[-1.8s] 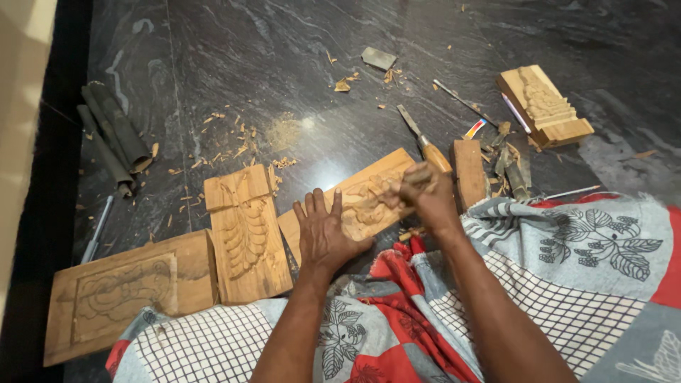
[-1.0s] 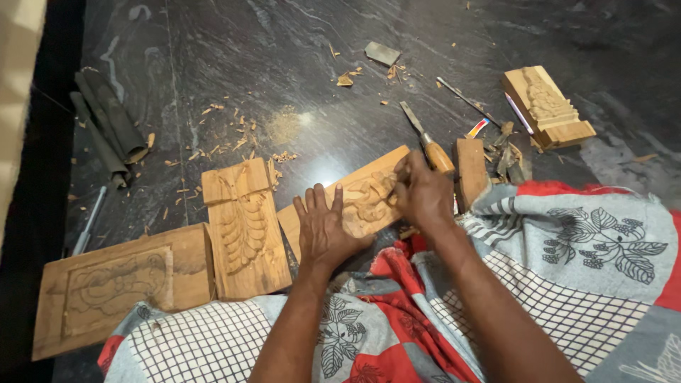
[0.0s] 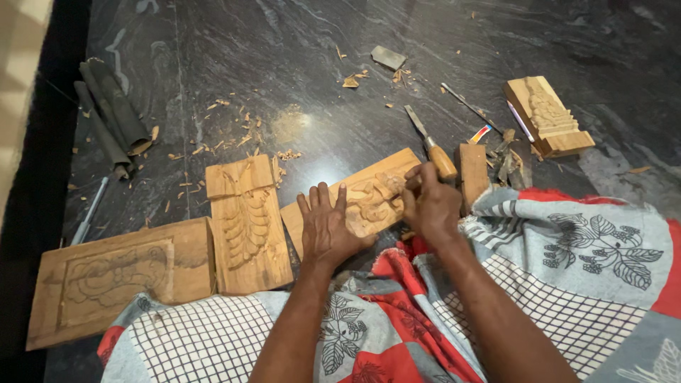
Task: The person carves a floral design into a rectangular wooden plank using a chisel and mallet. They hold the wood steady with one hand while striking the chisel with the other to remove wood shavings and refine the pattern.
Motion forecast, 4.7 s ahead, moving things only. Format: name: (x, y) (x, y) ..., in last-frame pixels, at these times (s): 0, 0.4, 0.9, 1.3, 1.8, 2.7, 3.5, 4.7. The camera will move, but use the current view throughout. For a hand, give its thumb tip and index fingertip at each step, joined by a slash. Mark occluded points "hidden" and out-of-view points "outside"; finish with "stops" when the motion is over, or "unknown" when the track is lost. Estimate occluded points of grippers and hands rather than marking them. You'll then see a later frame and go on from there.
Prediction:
small chisel with dark wooden handle: (410, 186) (418, 184) (426, 181) (414, 185) (414, 182) (418, 180) (423, 185) (421, 187)
right hand: (404, 189)/(411, 175) (416, 180)/(427, 172) (423, 179)/(434, 170) (410, 184)/(421, 172) (415, 179)/(422, 169) (412, 178)/(420, 166) (422, 183)/(432, 171) (420, 185)/(428, 176)

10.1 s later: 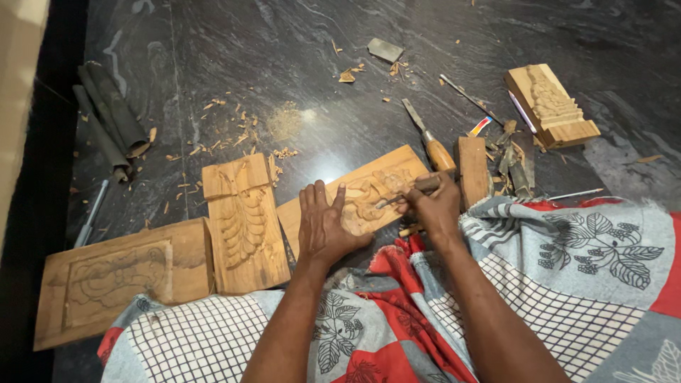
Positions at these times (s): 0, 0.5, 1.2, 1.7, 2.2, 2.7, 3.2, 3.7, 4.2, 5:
small chisel with dark wooden handle: (409, 191) (411, 191) (396, 175) (412, 185) (405, 177) (395, 178) (415, 179) (403, 180) (400, 180) (408, 191)
right hand: (408, 187)/(419, 180) (411, 187)/(422, 180) (398, 177)/(408, 165) (410, 182)/(417, 174) (401, 177)/(404, 168) (393, 180)/(396, 170) (409, 178)/(419, 168) (400, 176)/(404, 163) (398, 179)/(400, 168) (406, 189)/(409, 193)

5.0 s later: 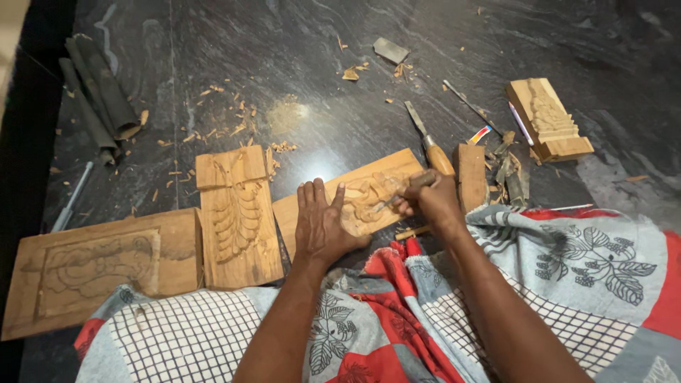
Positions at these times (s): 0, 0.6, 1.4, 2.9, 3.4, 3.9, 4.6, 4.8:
right hand: (403, 189)/(405, 193) (406, 187)/(414, 176) (410, 188)/(421, 177) (406, 189)/(415, 181) (406, 187)/(418, 179) (409, 187)/(419, 178) (399, 185)/(408, 177) (395, 183)/(403, 173)

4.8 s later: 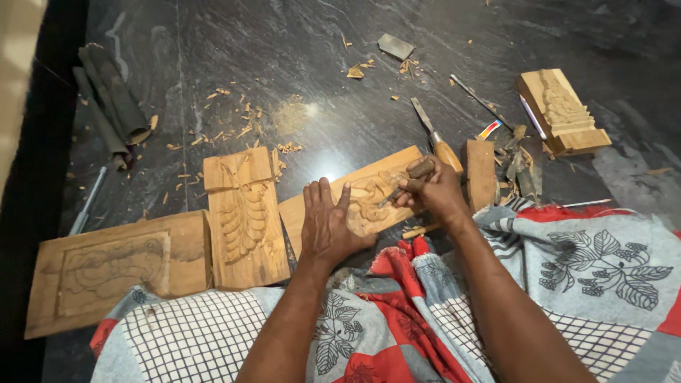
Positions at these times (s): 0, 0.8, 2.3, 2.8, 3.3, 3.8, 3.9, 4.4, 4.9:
small chisel with dark wooden handle: (405, 182) (406, 186) (419, 181) (411, 190) (419, 189) (410, 192) (409, 191) (420, 188) (410, 190)
right hand: (402, 182)/(411, 171) (404, 183)/(414, 174) (416, 179)/(425, 167) (410, 189)/(418, 180) (420, 188)/(427, 182) (410, 186)/(420, 180) (406, 188)/(418, 183) (423, 186)/(431, 181) (409, 187)/(421, 180)

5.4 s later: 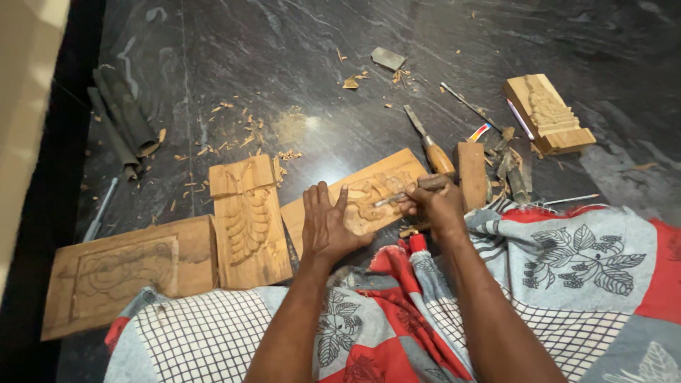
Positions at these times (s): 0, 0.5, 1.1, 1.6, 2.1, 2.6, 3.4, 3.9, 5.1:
right hand: (410, 187)/(413, 186) (407, 189)/(418, 182) (412, 189)/(420, 183) (408, 189)/(416, 183) (422, 182)/(429, 172) (405, 191)/(405, 192) (408, 183)/(414, 178) (399, 188)/(402, 182) (406, 193)/(408, 194)

